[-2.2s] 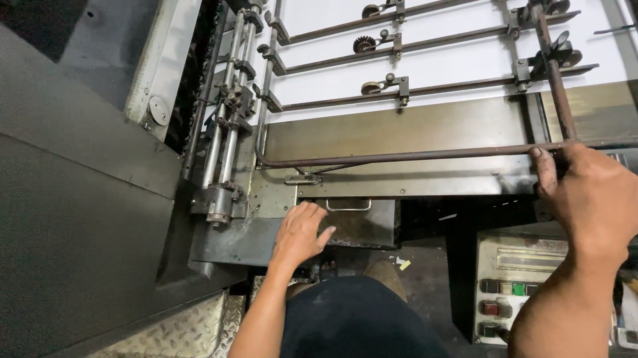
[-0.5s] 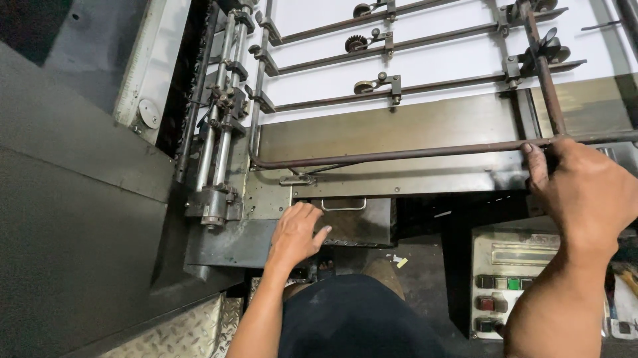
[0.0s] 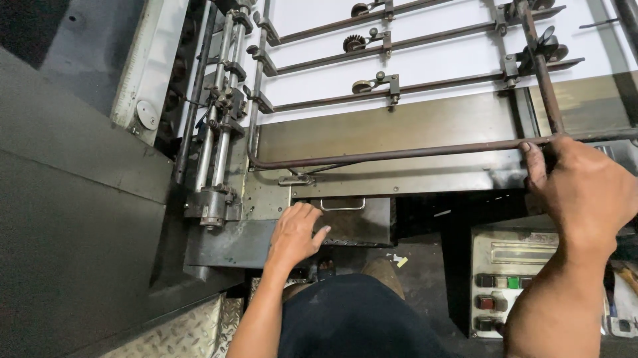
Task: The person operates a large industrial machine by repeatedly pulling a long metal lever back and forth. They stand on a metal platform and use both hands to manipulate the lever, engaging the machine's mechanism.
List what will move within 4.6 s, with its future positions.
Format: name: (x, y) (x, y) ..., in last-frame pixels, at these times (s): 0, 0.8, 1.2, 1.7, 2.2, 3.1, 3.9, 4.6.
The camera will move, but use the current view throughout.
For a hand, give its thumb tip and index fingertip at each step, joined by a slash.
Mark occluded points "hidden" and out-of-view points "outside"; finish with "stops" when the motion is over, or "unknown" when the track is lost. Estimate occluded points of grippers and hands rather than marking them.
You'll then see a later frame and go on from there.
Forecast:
right hand: (531, 153)/(554, 159) (531, 153)/(555, 160) (529, 147)/(541, 154) (543, 157)/(554, 154) (542, 150)/(552, 155) (541, 154)/(551, 160) (537, 148)/(545, 153) (533, 153)/(550, 155)

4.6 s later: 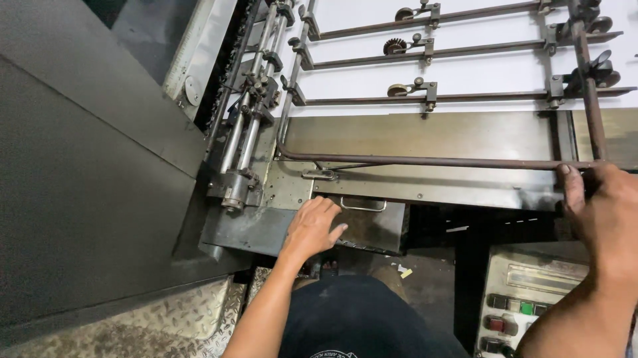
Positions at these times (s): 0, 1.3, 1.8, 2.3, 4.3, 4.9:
left hand: (344, 227)/(338, 211) (344, 209)/(335, 199) (344, 211)/(338, 203) (350, 226)/(339, 223) unknown

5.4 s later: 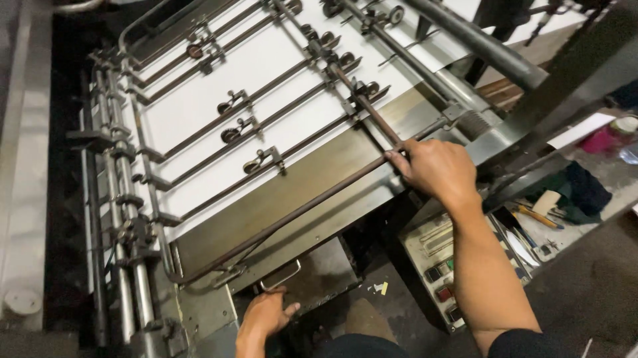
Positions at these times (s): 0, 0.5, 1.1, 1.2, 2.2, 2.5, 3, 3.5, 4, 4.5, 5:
right hand: (385, 158)/(403, 156) (389, 160)/(407, 156) (392, 156)/(411, 153) (392, 157)/(412, 154) (390, 157)/(412, 156) (391, 155)/(412, 155) (394, 158)/(417, 158) (390, 159)/(408, 157) (393, 159)/(413, 157) (391, 158)/(411, 157) (391, 160)/(407, 157)

